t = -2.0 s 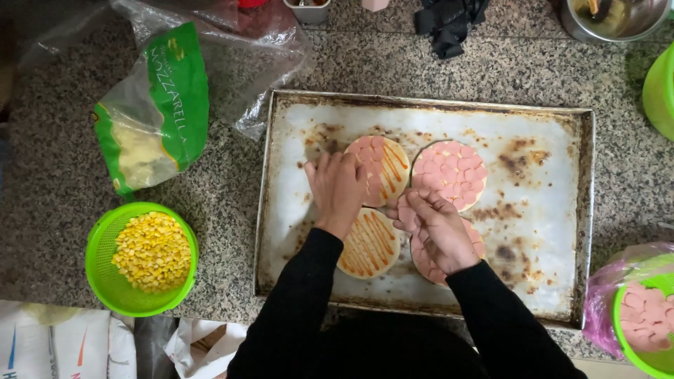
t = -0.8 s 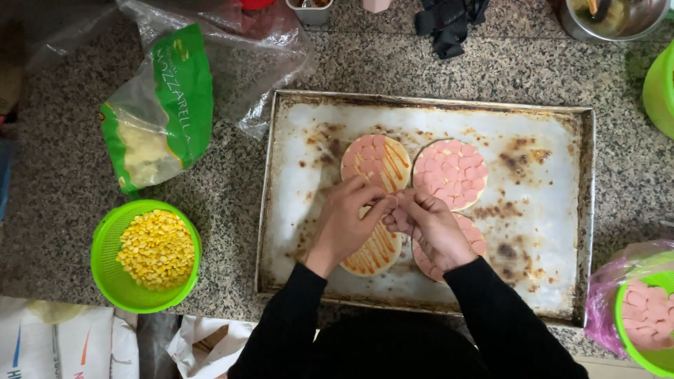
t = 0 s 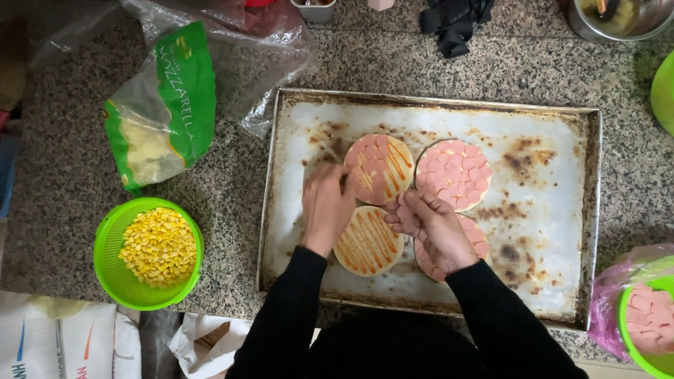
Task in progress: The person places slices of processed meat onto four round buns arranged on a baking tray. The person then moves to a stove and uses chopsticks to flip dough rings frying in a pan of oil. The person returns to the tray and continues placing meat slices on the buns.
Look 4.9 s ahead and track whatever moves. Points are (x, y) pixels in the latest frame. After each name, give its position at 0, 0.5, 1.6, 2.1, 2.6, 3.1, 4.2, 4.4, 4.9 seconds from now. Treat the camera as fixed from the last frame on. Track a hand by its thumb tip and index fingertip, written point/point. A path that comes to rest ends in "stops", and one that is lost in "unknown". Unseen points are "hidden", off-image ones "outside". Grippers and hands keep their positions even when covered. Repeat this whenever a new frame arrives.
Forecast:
left hand: (355, 177)/(351, 176) (366, 178)/(360, 184) (371, 192)/(366, 194) (369, 189)/(361, 194) (392, 205)/(389, 202) (385, 198)/(381, 198) (361, 162)/(354, 166) (359, 162)/(351, 167) (391, 189)/(387, 187)
right hand: (407, 194)/(400, 203) (407, 193)/(400, 202) (401, 208)/(389, 198) (403, 207)/(395, 194) (398, 200)/(392, 196) (397, 190)/(392, 199) stops

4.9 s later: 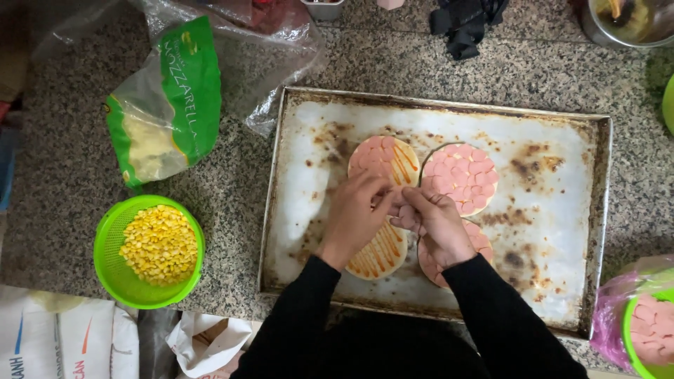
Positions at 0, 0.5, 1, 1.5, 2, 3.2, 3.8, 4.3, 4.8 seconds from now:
left hand: (397, 195)/(393, 192) (355, 172)/(353, 169) (359, 173)/(353, 181) (392, 207)/(395, 200) (396, 204)/(397, 203) (406, 222)/(396, 224) (404, 215)/(396, 221) (372, 191)/(365, 193) (367, 188)/(359, 192)
right hand: (405, 191)/(398, 197) (405, 189)/(399, 200) (403, 190)/(398, 195) (394, 208)/(387, 199) (405, 196)/(390, 202) (420, 189)/(413, 194) (419, 190)/(412, 195) (418, 193)/(412, 192) (416, 195)/(411, 194)

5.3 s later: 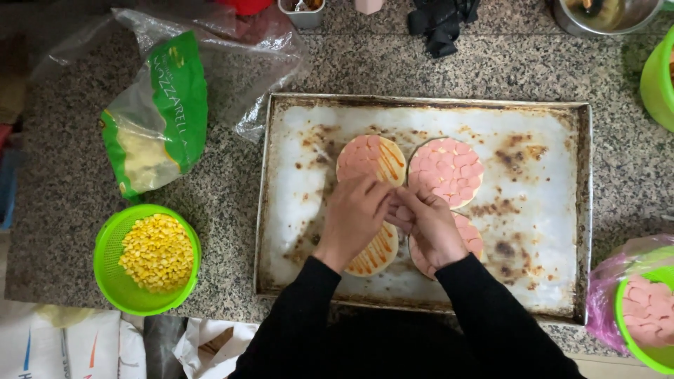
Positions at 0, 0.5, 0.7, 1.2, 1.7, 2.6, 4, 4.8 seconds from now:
handful of pink meat slices: (404, 211) (423, 194) (425, 190) (427, 191) (428, 191) (417, 202) hidden hidden
left hand: (391, 197)/(389, 194) (379, 163)/(373, 163) (384, 147)/(381, 148) (386, 137)/(377, 147) (388, 146)/(387, 148) (415, 186)/(408, 183) (399, 146)/(390, 157) (393, 172)/(387, 176)
right hand: (398, 186)/(395, 196) (426, 177)/(420, 186) (429, 170)/(420, 180) (430, 173)/(421, 183) (431, 174)/(423, 181) (428, 172)/(410, 182) (446, 167)/(423, 173) (456, 168)/(430, 166)

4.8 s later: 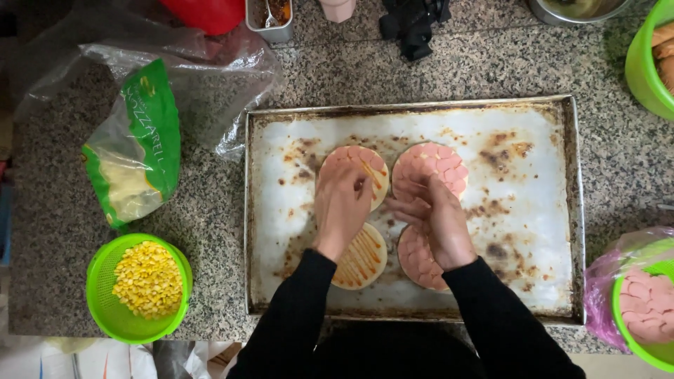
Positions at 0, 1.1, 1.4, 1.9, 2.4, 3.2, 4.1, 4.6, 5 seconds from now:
small bunch of pink meat slices: hidden hidden hidden hidden hidden hidden (644, 293) outside outside
left hand: (372, 184)/(368, 188) (383, 174)/(372, 178) (382, 171)/(374, 175) (379, 183)/(381, 179) (360, 209)/(367, 208) (547, 294)/(554, 284) (663, 323)/(631, 290) (650, 315)/(628, 292) outside
right hand: (435, 177)/(410, 175) (431, 184)/(411, 188) (430, 185)/(411, 191) (432, 188)/(412, 193) (435, 206)/(414, 209) (616, 299)/(588, 288) (609, 302)/(627, 272) outside outside

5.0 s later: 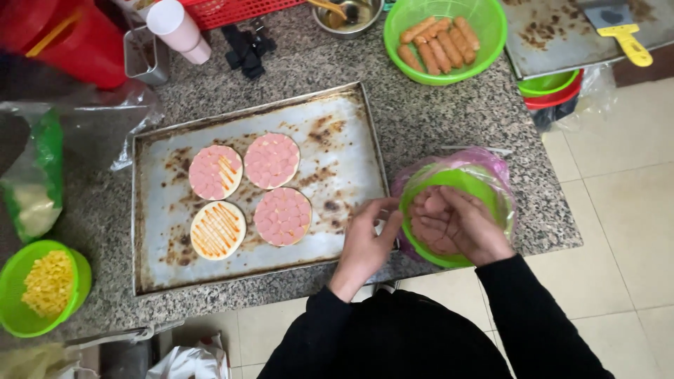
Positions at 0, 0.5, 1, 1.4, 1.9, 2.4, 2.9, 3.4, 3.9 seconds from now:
small bunch of pink meat slices: (436, 207) (316, 220) (242, 219) (234, 208) (243, 189) (244, 190) (238, 186) stops
left hand: (399, 213)/(399, 200) (296, 216)/(299, 204) (217, 213)/(217, 214) (200, 198)/(202, 204) (226, 176)/(224, 184) (225, 176)/(219, 182) (214, 170)/(212, 175) (209, 181)/(208, 183) (218, 183)/(217, 192)
right hand: (441, 185)/(429, 198) (320, 194)/(304, 222) (232, 212)/(233, 216) (224, 196)/(227, 198) (241, 187)/(243, 175) (244, 184)/(244, 188) (238, 179)/(237, 182) (233, 191)/(233, 188) (236, 190)/(238, 187)

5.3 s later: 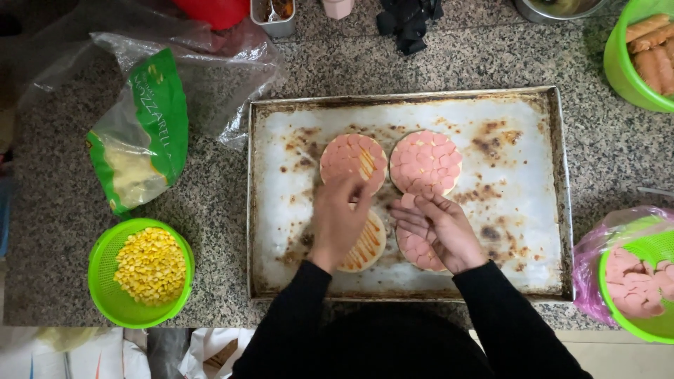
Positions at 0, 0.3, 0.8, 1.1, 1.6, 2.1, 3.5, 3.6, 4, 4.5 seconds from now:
small bunch of pink meat slices: (410, 202) (408, 200) (410, 201) (405, 201) (356, 164) (361, 152) (369, 161) stops
left hand: (373, 190)/(368, 197) (365, 189)/(361, 194) (364, 188)/(354, 196) (372, 189)/(362, 198) (370, 177)/(365, 181) (366, 150)/(359, 155) (546, 287)/(543, 278) (560, 285)/(557, 277) (602, 288)/(598, 287) (623, 299)/(618, 294)
right hand: (415, 198)/(407, 201) (413, 200)/(408, 199) (415, 201)/(410, 200) (412, 199)/(405, 199) (410, 195)/(399, 197) (415, 191)/(404, 193) (553, 226)/(531, 225) (599, 240)/(577, 236) outside (639, 302)/(638, 282)

